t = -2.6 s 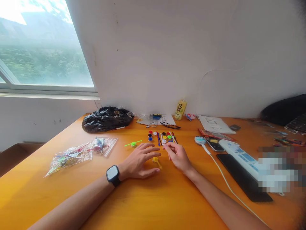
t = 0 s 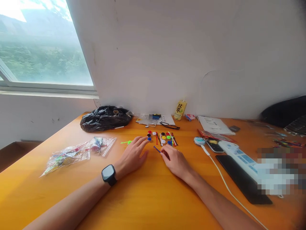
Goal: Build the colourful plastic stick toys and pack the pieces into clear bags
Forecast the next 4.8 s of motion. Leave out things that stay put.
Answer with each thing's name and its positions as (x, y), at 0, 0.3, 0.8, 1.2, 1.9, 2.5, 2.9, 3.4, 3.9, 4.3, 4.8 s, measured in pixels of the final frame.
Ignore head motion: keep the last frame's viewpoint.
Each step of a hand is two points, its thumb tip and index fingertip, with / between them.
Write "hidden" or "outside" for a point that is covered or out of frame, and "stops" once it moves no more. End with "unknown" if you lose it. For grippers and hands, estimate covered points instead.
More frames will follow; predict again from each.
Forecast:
blue plastic stick: (158, 150) (160, 142) (158, 143) (155, 154) (157, 156) (161, 158) (161, 158) (160, 158) (158, 160) (150, 156) (141, 150)
blue plastic disc: (149, 139) (149, 139) (156, 158) (156, 158) (156, 158) (157, 160) (158, 159) (157, 160) (133, 142) stops
left hand: (147, 151)/(152, 142) (153, 159)/(156, 144) (154, 160)/(158, 154) (153, 155)/(154, 156) (153, 159)/(157, 160) (155, 163)/(156, 164) (156, 162)/(156, 164) (157, 163)/(156, 165) (154, 157)/(157, 146) (160, 174)/(166, 160) (139, 149)/(144, 149)
right hand: (163, 153)/(162, 155) (165, 148)/(162, 149) (165, 147)/(161, 145) (159, 154)/(157, 153) (162, 158)/(160, 161) (163, 159)/(162, 162) (162, 159)/(162, 162) (162, 159)/(162, 162) (170, 140)/(164, 146) (164, 147)/(159, 146) (159, 153)/(154, 150)

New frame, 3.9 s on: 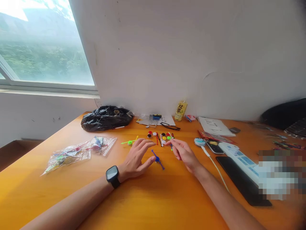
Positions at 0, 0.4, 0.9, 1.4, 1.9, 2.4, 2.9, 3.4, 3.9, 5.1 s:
blue plastic stick: (158, 160) (151, 156) (141, 150) (137, 139) stops
red plastic stick: (157, 140) (157, 140) (157, 140) (154, 145) (151, 141) (152, 143) (149, 142) (152, 142) (153, 146) (156, 158)
left hand: (154, 157)/(157, 146) (160, 174)/(167, 160) (139, 148)/(144, 149) (153, 157)/(153, 156) (148, 153)/(148, 152) (150, 153)/(153, 149) (151, 154)/(151, 143) (151, 155)/(154, 145) (152, 155)/(153, 156) (153, 156)/(155, 159)
right hand: (170, 140)/(165, 146) (164, 147)/(159, 146) (159, 153)/(154, 149) (159, 159)/(155, 156) (155, 159)/(152, 147) (155, 160)/(152, 149) (154, 160)/(152, 148) (152, 165)/(148, 153) (155, 161)/(151, 155) (162, 157)/(161, 158)

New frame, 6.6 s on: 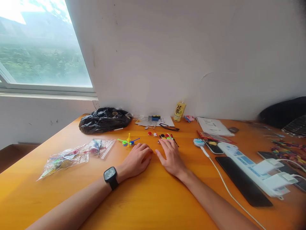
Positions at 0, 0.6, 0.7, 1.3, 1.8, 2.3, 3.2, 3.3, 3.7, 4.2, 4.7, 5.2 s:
red plastic stick: hidden hidden hidden hidden hidden hidden (155, 140) (156, 143) (161, 155) (156, 158) stops
red plastic disc: (150, 134) (150, 134) (150, 134) (150, 134) (150, 134) (150, 134) (151, 137) (152, 141) (154, 157) (156, 161) stops
left hand: (150, 157)/(152, 157) (151, 156)/(154, 156) (151, 156)/(154, 157) (151, 156)/(154, 156) (150, 156)/(153, 157) (150, 156)/(153, 157) (148, 156)/(153, 145) (148, 156)/(151, 142) (155, 160)/(153, 159) stops
right hand: (158, 150)/(158, 141) (155, 153)/(154, 145) (155, 154)/(154, 145) (154, 153)/(154, 146) (156, 147)/(156, 139) (156, 147)/(156, 141) (158, 145)/(159, 149) (159, 144)/(162, 152) (165, 143)/(175, 155) (157, 149)/(167, 160) (155, 155)/(158, 157) (157, 159)/(159, 159)

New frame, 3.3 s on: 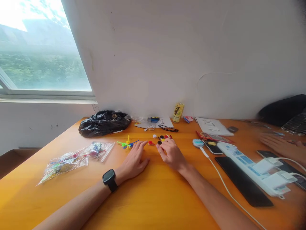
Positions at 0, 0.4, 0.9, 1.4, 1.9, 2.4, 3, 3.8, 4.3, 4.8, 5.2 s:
red plastic stick: (154, 144) (160, 157) (155, 160) (152, 159) (153, 160) (157, 162) (158, 161) (142, 147) (138, 148) (134, 149) (131, 150)
red plastic disc: (151, 143) (153, 158) (154, 163) (154, 163) (154, 163) (155, 164) (154, 163) hidden hidden hidden (134, 149)
black plastic stick: (161, 141) (161, 141) (161, 141) (161, 141) (161, 141) hidden hidden hidden hidden (159, 145) (151, 154)
left hand: (147, 158)/(150, 144) (154, 162)/(152, 161) (152, 160)/(154, 164) (150, 160)/(153, 162) (152, 163)/(154, 163) (156, 169)/(154, 169) (154, 165)/(153, 167) (139, 150)/(142, 148) (141, 148)/(141, 144) (145, 155)/(149, 142) (150, 161)/(156, 149)
right hand: (158, 146)/(160, 154) (163, 144)/(173, 156) (155, 150)/(166, 161) (154, 157)/(157, 159) (156, 160)/(159, 161) (156, 163)/(158, 161) (158, 152)/(165, 154) (163, 150)/(164, 150) (161, 150)/(162, 150) (159, 154)/(160, 158) (155, 163)/(155, 166)

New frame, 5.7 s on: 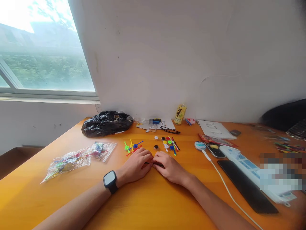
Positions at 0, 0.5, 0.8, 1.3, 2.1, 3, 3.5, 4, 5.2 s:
black plastic stick: (153, 161) (154, 162) (155, 159) (161, 146) (159, 149) (153, 155) (151, 157) (155, 159) (160, 159)
black plastic disc: (156, 146) (156, 146) (156, 146) (156, 146) (156, 147) (154, 159) stops
left hand: (152, 163)/(153, 164) (152, 162)/(150, 165) (151, 161)/(150, 164) (151, 162)/(147, 165) (151, 162)/(148, 166) (149, 157)/(152, 159) (149, 158)/(150, 159) (150, 162)/(157, 161) (155, 163)/(155, 164)
right hand: (155, 163)/(152, 166) (158, 161)/(159, 163) (158, 159)/(157, 160) (167, 147)/(162, 149) (166, 151)/(160, 152) (159, 157)/(156, 157) (162, 158)/(156, 163) (161, 158)/(157, 159) (166, 150)/(170, 153)

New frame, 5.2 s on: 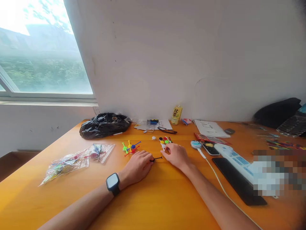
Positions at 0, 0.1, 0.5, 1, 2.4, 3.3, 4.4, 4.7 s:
black plastic stick: (157, 158) (157, 160) (154, 155) (142, 151) (136, 146) stops
black plastic disc: (152, 160) (152, 160) (150, 157) (141, 153) (135, 148) stops
white plastic stick: (162, 146) (161, 145) (159, 143) (159, 144) (158, 141) (161, 154) hidden hidden
white plastic disc: (153, 138) (153, 138) (153, 138) (153, 138) (153, 138) (156, 159) (156, 165) (156, 166)
left hand: (152, 162)/(153, 163) (152, 161)/(153, 162) (151, 159)/(153, 158) (143, 152)/(142, 145) (153, 167)/(152, 152) (151, 165)/(153, 149) (154, 171)/(161, 168) (155, 170)/(159, 168)
right hand: (163, 150)/(167, 153) (164, 150)/(166, 153) (163, 149)/(166, 153) (162, 150)/(164, 153) (164, 145)/(158, 144) (167, 144)/(167, 150) (156, 156)/(153, 158) (155, 159)/(153, 160)

